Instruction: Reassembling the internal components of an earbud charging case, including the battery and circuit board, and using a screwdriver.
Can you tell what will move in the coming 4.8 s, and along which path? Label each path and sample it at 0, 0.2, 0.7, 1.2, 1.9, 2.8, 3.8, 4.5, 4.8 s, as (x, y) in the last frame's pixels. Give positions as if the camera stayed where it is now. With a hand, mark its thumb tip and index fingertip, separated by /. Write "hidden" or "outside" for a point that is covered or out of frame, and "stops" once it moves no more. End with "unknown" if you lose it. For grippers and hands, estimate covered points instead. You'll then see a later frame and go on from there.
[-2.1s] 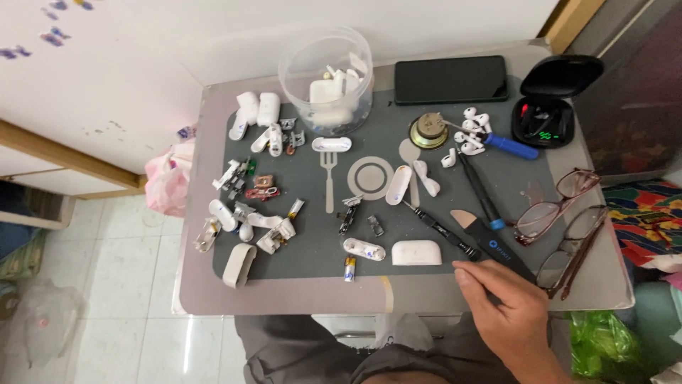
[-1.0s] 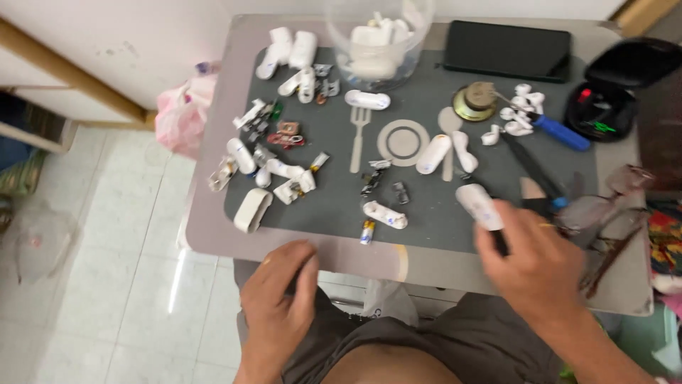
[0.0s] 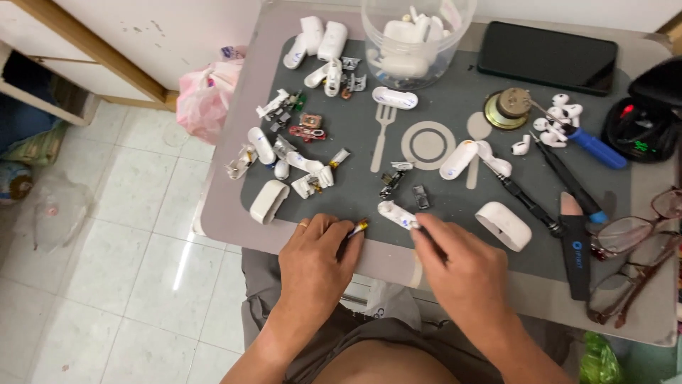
white oval inner case frame: (399, 215) (400, 217) (442, 240) (442, 240) (447, 241) (447, 241) (452, 238) (446, 239) (440, 233)
small grey plastic bracket: (421, 197) (421, 197) (414, 203) (407, 209) (432, 272) (437, 315) (448, 241) (443, 240) (438, 236)
left hand: (359, 231)/(353, 226) (368, 223)/(359, 210) (409, 186)/(428, 184) (412, 225)/(413, 212) (422, 263)/(438, 259) (450, 328)/(443, 322) (444, 240)/(443, 234) (438, 241)/(438, 223) (427, 237)/(429, 228)
right hand: (417, 229)/(418, 219) (414, 228)/(420, 213) (457, 255)/(463, 241) (458, 250)/(470, 240) (444, 288)/(444, 260) (444, 331)/(434, 309) (463, 252)/(470, 235) (460, 250)/(465, 234) (449, 239)/(452, 226)

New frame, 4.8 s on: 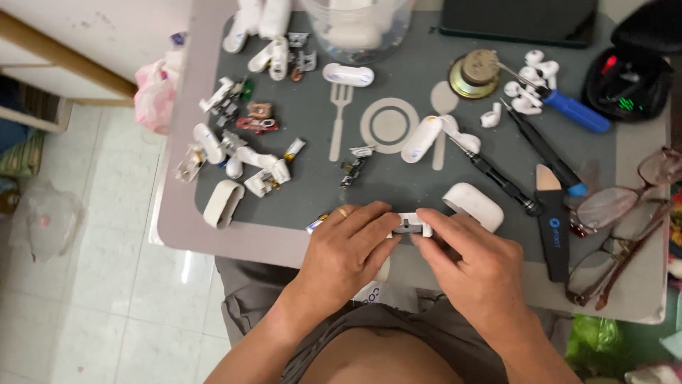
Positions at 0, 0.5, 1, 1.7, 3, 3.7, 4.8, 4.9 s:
white oval inner case frame: (409, 225) (404, 223) (397, 228) (402, 234) (410, 231) (406, 235) (406, 241) (405, 241)
small grey plastic bracket: (408, 228) (403, 226) (396, 229) (401, 235) (405, 230) (401, 237) (406, 242) (405, 242)
left hand: (395, 231)/(396, 221) (393, 230)/(391, 217) (390, 231)/(389, 214) (393, 236)/(401, 218) (391, 242)/(397, 212) stops
right hand: (421, 230)/(422, 217) (415, 230)/(418, 219) (412, 231)/(412, 224) (410, 238)/(414, 226) (423, 234)/(424, 219) (423, 246)/(427, 214) (412, 245)/(419, 225) (412, 246)/(418, 228)

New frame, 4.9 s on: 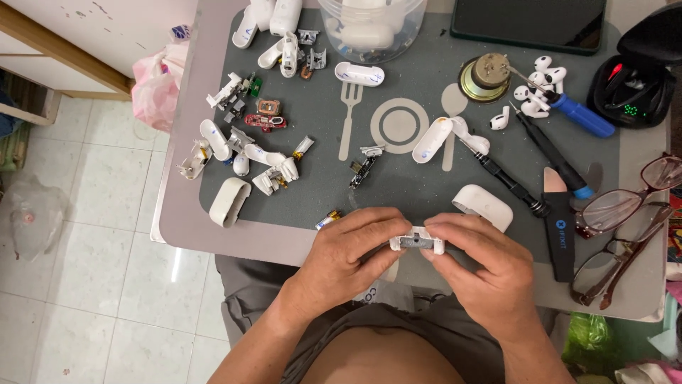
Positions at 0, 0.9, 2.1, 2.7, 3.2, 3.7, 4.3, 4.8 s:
left hand: (404, 247)/(409, 225) (412, 254)/(411, 229) (416, 254)/(409, 222) (406, 246)/(409, 224) (407, 248)/(408, 218) (409, 258)/(410, 223) (414, 244)/(412, 224) (414, 240)/(409, 224)
right hand: (422, 246)/(429, 228) (429, 245)/(435, 229) (430, 250)/(440, 230) (423, 250)/(441, 221) (425, 253)/(442, 224) (425, 258)/(431, 239) (423, 245)/(427, 220) (423, 242)/(429, 217)

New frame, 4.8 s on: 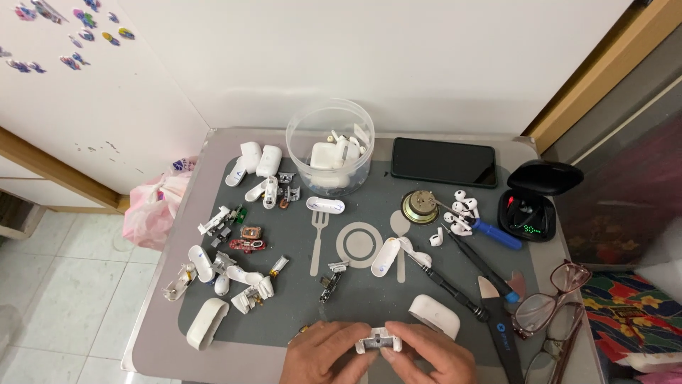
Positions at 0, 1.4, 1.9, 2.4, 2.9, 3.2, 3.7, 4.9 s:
small silver battery with yellow tape: (300, 332) (300, 332) (300, 332) (305, 344) (321, 343) (360, 326) (380, 341) (365, 324)
white oval inner case frame: (378, 341) (378, 327) (366, 321) stops
small grey plastic bracket: (378, 342) (375, 333) (364, 325) (361, 323) (361, 323) hidden hidden hidden
left hand: (376, 347)/(371, 332) (369, 335)/(359, 317) (271, 341)/(263, 325) (306, 347)/(303, 341) (319, 353)/(322, 335) (348, 334)/(357, 318) (372, 354)/(383, 333) (359, 324)/(359, 318)
right hand: (388, 348)/(390, 323) (382, 336)/(391, 317) (375, 327)/(377, 308) (378, 328)/(380, 309) (376, 334)/(380, 315) (384, 332)/(386, 319) (394, 343)/(392, 327) (379, 334)/(380, 313)

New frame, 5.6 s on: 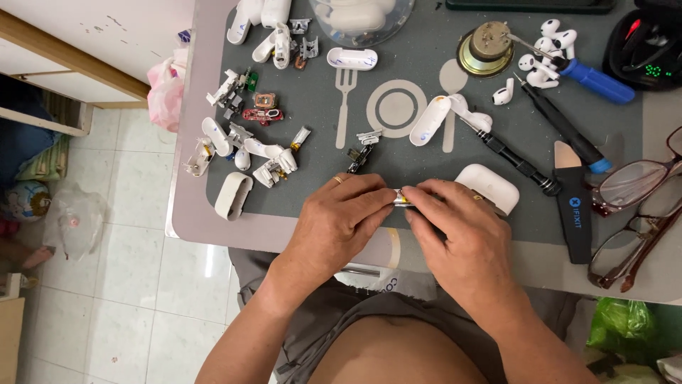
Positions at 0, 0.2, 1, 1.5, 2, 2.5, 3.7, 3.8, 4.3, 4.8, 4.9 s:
small silver battery with yellow tape: (397, 197) (395, 198) (395, 198) (394, 203) (401, 208) (411, 216) (403, 205) (402, 204) (449, 210) (414, 191) (388, 177)
white oval inner case frame: (397, 198) (395, 198) (396, 198) (395, 203) (402, 210) (412, 217) (404, 208) (405, 208) (407, 215) stops
left hand: (391, 204)/(396, 195) (389, 204)/(390, 183) (387, 207)/(386, 173) (403, 214)/(395, 188) (407, 235)/(399, 195) (389, 217)/(409, 177) (401, 212)/(399, 199) (402, 213)/(399, 198) (443, 222)/(453, 196) (433, 203)/(433, 191) (411, 192)/(406, 170)
right hand: (413, 204)/(406, 189) (415, 204)/(410, 188) (422, 206)/(424, 186) (420, 211)/(420, 189) (421, 213)/(418, 188) (448, 208)/(438, 182) (426, 210)/(422, 187) (427, 211)/(423, 189) (450, 222)/(456, 204) (442, 216)/(453, 200) (440, 211)/(454, 190)

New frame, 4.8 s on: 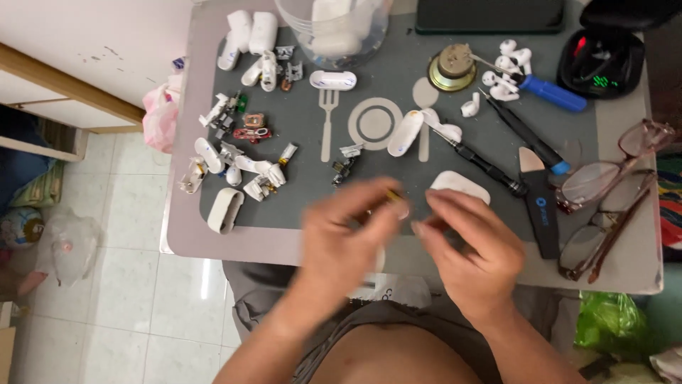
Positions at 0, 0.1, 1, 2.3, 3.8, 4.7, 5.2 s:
small silver battery with yellow tape: (391, 197) (367, 185) (391, 216) (384, 217) (387, 219) (385, 216) (379, 223)
left hand: (408, 208)/(409, 197) (388, 198)/(384, 179) (388, 226)/(391, 210) (385, 224)/(380, 211) (385, 223)/(380, 215) (384, 225)/(394, 223) (383, 226)/(376, 210)
right hand: (420, 220)/(429, 205) (418, 216)/(429, 196) (407, 215)/(404, 197) (398, 219)/(390, 200) (411, 220)/(409, 204) (405, 214)/(395, 204) (396, 218)/(385, 213)

